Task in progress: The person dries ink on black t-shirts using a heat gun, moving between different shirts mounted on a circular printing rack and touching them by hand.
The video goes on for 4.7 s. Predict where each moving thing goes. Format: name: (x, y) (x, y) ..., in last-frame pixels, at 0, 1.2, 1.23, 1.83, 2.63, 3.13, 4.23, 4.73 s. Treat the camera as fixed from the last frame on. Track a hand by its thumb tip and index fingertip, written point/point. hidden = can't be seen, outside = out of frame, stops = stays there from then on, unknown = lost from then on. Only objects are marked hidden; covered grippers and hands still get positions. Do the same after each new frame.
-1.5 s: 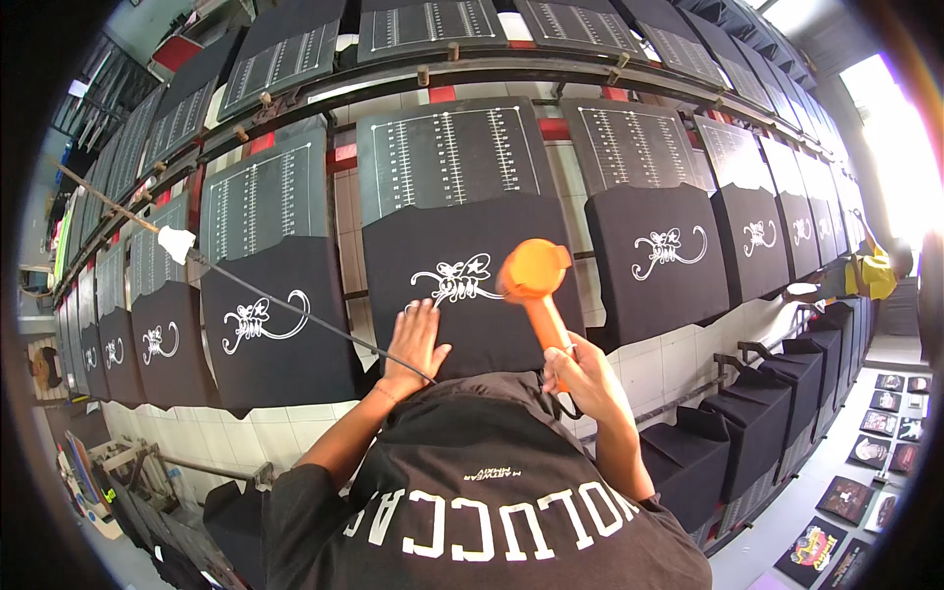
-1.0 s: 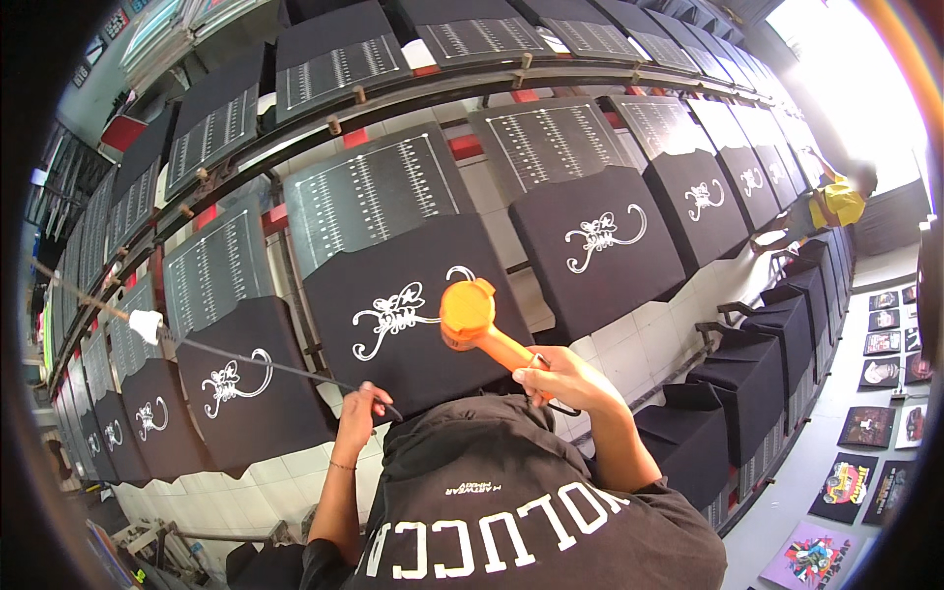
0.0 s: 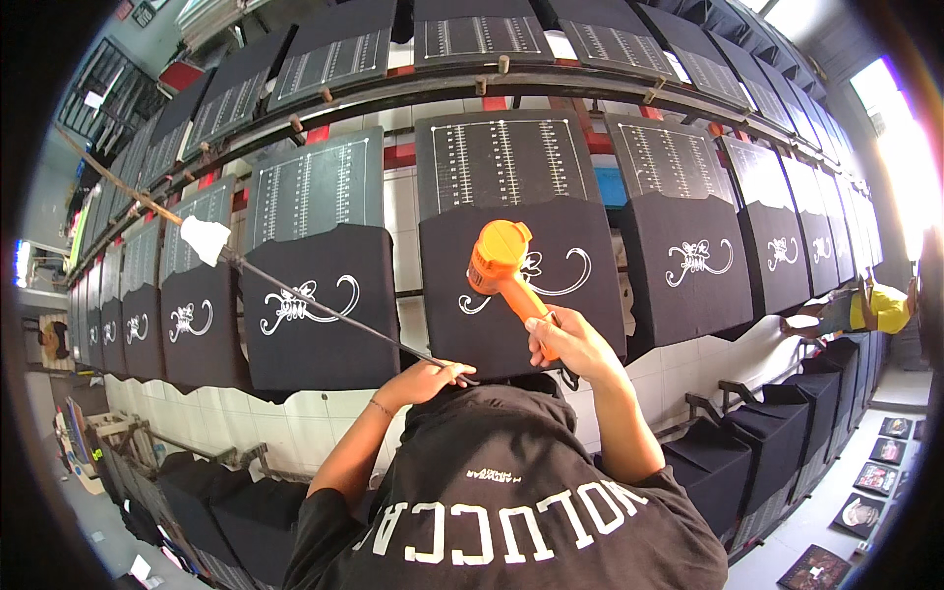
orange heat gun: (504, 268) (477, 276) (475, 279) (494, 281) (511, 243) (486, 245) (528, 257) (507, 232)
black power cord with white plug: (332, 313) (285, 305) stops
left hand: (460, 366)/(473, 373) (649, 561)/(686, 527) (641, 562)/(676, 528) outside (620, 553)/(647, 534) outside (255, 294)/(259, 292) (352, 346)/(363, 352)
right hand: (529, 317)/(530, 329) (505, 328)/(508, 336) (505, 330)/(508, 338) (528, 335)/(530, 343) (538, 297)/(536, 308) (517, 295)/(520, 305) (556, 307)/(553, 317) (540, 275)/(541, 288)

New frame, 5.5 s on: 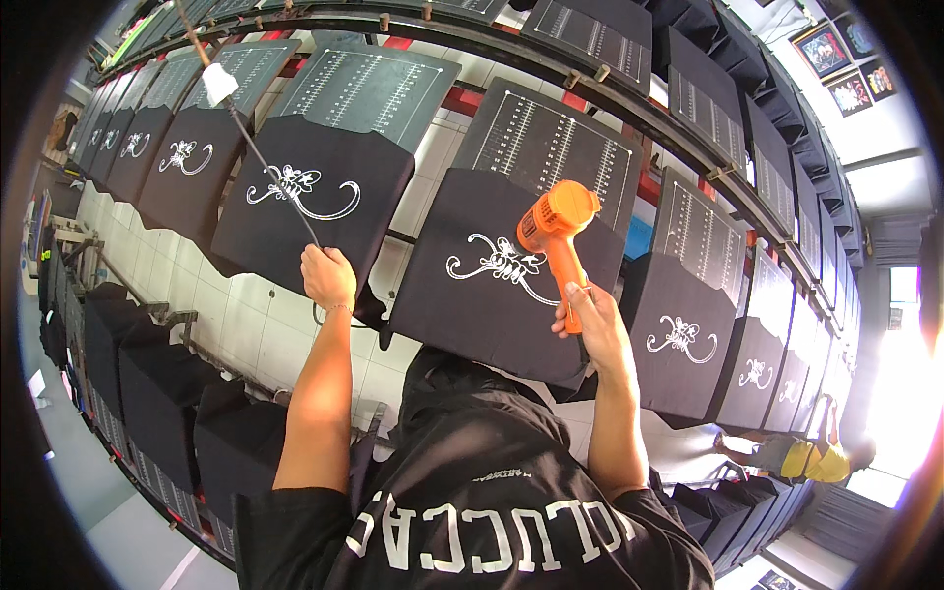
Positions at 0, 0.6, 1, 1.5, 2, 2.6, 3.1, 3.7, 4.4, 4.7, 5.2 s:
orange heat gun: (559, 227) (543, 248) (554, 253) (563, 237) (576, 237) (572, 262) (559, 252) (564, 279) (596, 293) (610, 297) (634, 292)
black power cord with white plug: (276, 178) (275, 175) (280, 171) (280, 173) (278, 175) (279, 175) (277, 174) (276, 175) (277, 177) (293, 191) (368, 226)
left hand: (326, 248)/(320, 253) (327, 248)/(320, 253) (328, 247)/(320, 253) (327, 247)/(319, 253) (327, 248)/(319, 253) (327, 247)/(319, 254) (327, 247)/(318, 253) (326, 247)/(319, 253) (323, 243)/(317, 251) (351, 279)/(355, 303) (462, 343)/(467, 358)
right hand: (567, 284)/(559, 297) (559, 309)/(554, 321) (565, 317)/(558, 322) (579, 295)/(571, 305) (584, 292)/(575, 303) (587, 317)/(578, 326) (574, 311)/(565, 317) (577, 343)/(571, 346) (601, 355)/(593, 357) (614, 355)/(604, 358) (630, 343)/(617, 350)

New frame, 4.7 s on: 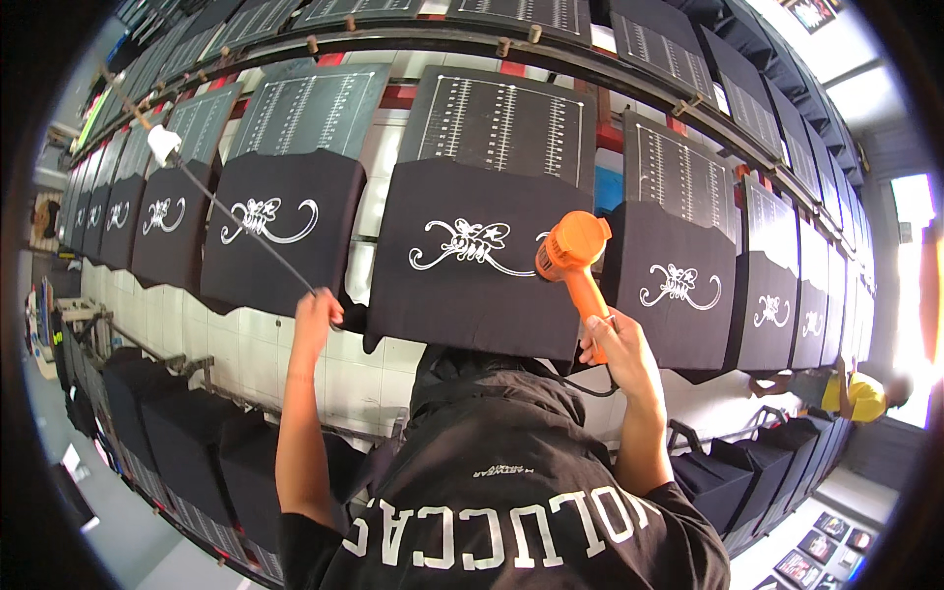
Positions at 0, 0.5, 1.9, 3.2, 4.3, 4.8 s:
orange heat gun: (574, 255) (599, 245) (570, 222) (522, 211) (742, 340) (735, 285)
black power cord with white plug: (245, 227) (292, 242) (289, 220) (289, 220) (605, 285) (646, 276)
left hand: (324, 294)/(333, 316) (429, 334)/(440, 347) (450, 268)/(447, 229) (427, 305)/(426, 262) (617, 356)/(610, 364) (640, 345)/(637, 358)
right hand: (589, 317)/(583, 322) (605, 301)/(595, 311) (571, 280)/(562, 289) (506, 279)/(510, 277) (728, 381)/(719, 381) (741, 331)/(724, 331)

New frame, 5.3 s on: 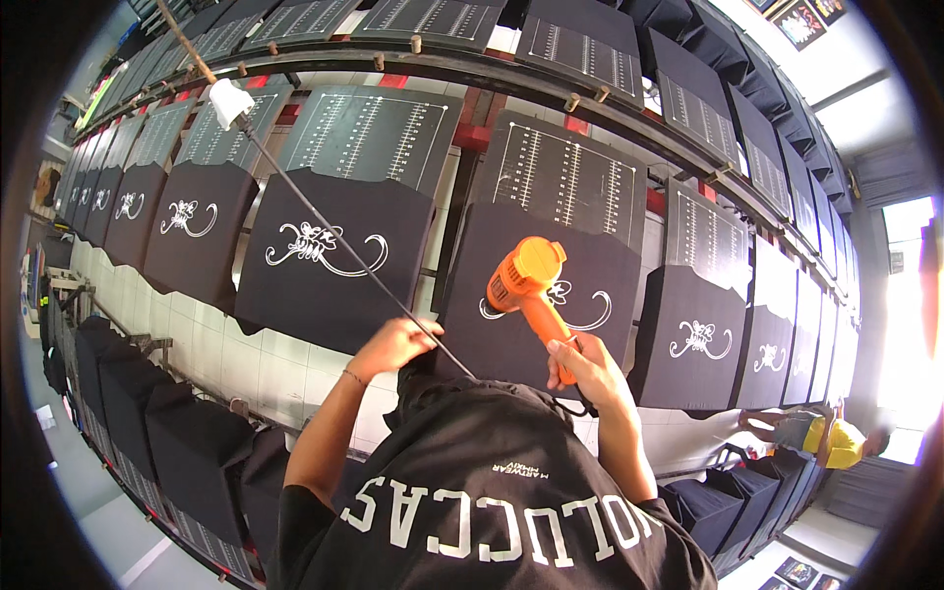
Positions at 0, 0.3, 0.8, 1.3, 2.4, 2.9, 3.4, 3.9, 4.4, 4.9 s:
orange heat gun: (529, 285) (523, 285) (519, 284) (530, 302) (550, 261) (578, 267) (571, 274) (591, 262) (594, 289) (603, 274)
left hand: (427, 337)/(431, 327) (320, 267)/(296, 255) (364, 276)/(336, 259) (378, 266)/(351, 246) (331, 258)/(307, 244) (422, 289)/(400, 259) (488, 301)/(478, 262) (492, 307)/(484, 268) (496, 305)/(491, 268) (497, 312)/(492, 273)
right hand: (550, 342)/(546, 349) (540, 345)/(538, 354) (536, 344)/(534, 353) (548, 361)/(546, 365) (556, 323)/(553, 330) (587, 326)/(581, 336) (580, 333)/(574, 343) (589, 323)/(581, 330) (596, 349)/(589, 356) (604, 327)/(593, 338)

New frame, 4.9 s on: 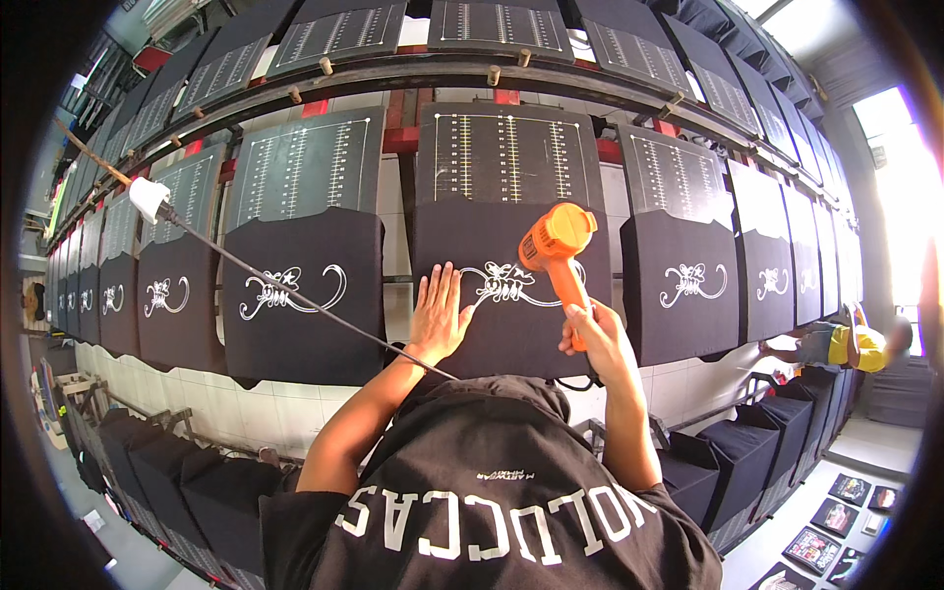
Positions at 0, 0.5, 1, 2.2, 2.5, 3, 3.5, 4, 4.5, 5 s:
orange heat gun: (558, 248) (556, 258) (558, 279) (617, 284) (628, 272) (625, 254) (609, 250) (585, 294) (618, 283) (723, 278)
black power cord with white plug: (299, 298) (299, 298) (299, 298) (240, 293) (248, 294) (249, 293) (247, 291) (242, 292) (237, 295) (320, 298)
left hand: (470, 308)/(455, 271) (476, 315)/(463, 277) (436, 334)/(430, 303) (333, 337)/(330, 343) (341, 336)/(335, 345) (341, 335)/(333, 343) (339, 333)/(333, 342) (336, 335)/(331, 343) (323, 337)/(311, 339) (468, 340)/(458, 346)
right hand: (571, 304)/(565, 316) (573, 313)/(569, 324) (573, 339)/(569, 347) (633, 339)/(626, 344) (645, 324)/(638, 335) (646, 300)/(637, 313) (628, 303)/(623, 312) (609, 346)/(604, 355) (628, 344)/(619, 344) (727, 326)/(716, 325)

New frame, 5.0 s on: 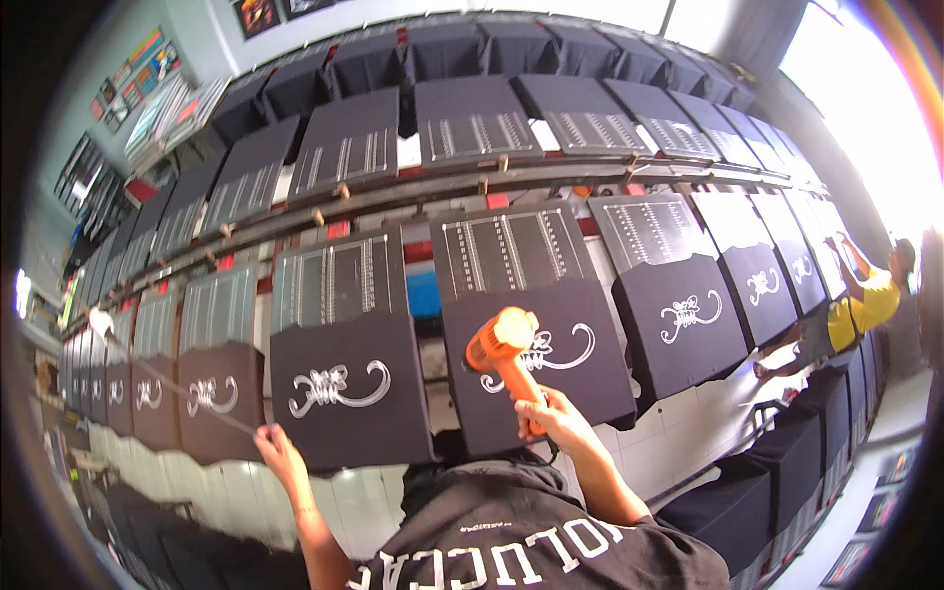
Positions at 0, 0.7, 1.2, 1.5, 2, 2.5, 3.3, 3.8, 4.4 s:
orange heat gun: (504, 348) (514, 346) (503, 357) (497, 355) (503, 369) (535, 339) (519, 328) (510, 328) (532, 325)
black power cord with white plug: (184, 391) (274, 400) (265, 375) (266, 383) (270, 377) (264, 388) stops
left hand: (272, 426)/(274, 431) (378, 442)/(382, 443) (353, 429)/(349, 431) stops
right hand: (517, 403)/(516, 403) (548, 380)/(550, 388) (536, 398)/(541, 404) (526, 400)/(529, 404) (538, 412)/(542, 414) (560, 386)/(562, 388) (549, 371)/(552, 376) (539, 370)/(545, 375) (558, 367)/(561, 372)

